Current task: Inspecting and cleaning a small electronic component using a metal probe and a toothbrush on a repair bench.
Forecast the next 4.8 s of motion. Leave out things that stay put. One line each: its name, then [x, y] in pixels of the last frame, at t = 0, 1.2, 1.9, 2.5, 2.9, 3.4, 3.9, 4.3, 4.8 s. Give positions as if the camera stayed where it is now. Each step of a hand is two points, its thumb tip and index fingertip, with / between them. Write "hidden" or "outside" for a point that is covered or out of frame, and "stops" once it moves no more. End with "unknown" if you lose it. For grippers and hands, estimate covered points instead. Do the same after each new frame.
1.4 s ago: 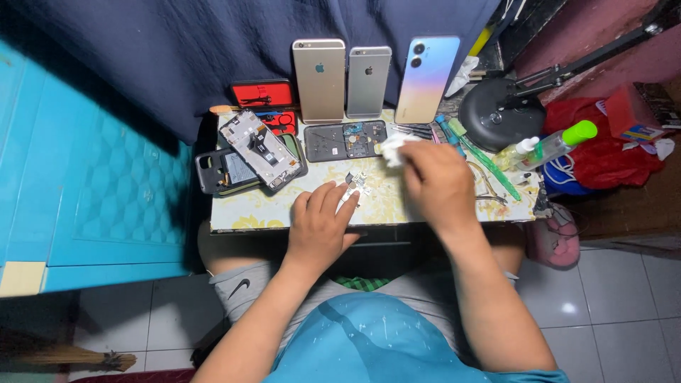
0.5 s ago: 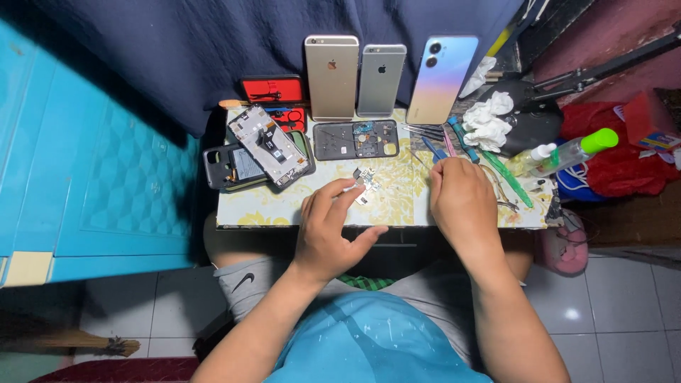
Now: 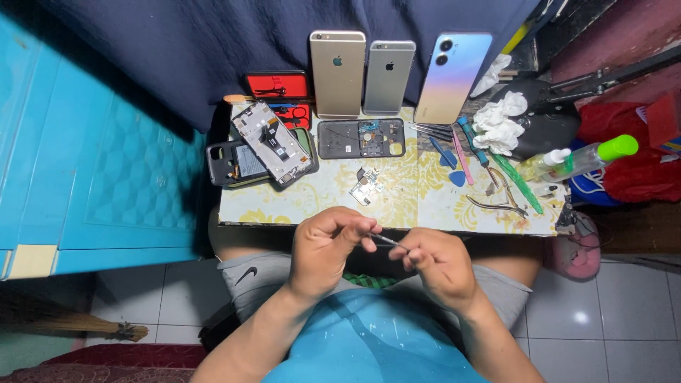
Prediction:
thin metal probe: [386, 240] [378, 254] [384, 224] [395, 181] [400, 177] stops
left hand: [366, 223]/[373, 226] [362, 236]/[380, 239] [392, 221]/[391, 238] [360, 195]/[361, 186] [379, 209]/[370, 186] [380, 235]/[373, 181] [378, 233]/[376, 186] stops
right hand: [415, 247]/[399, 263] [411, 271]/[402, 292] [390, 269]/[391, 243] [408, 181]/[400, 184] [413, 178]/[406, 179] [410, 179]/[407, 177] stops

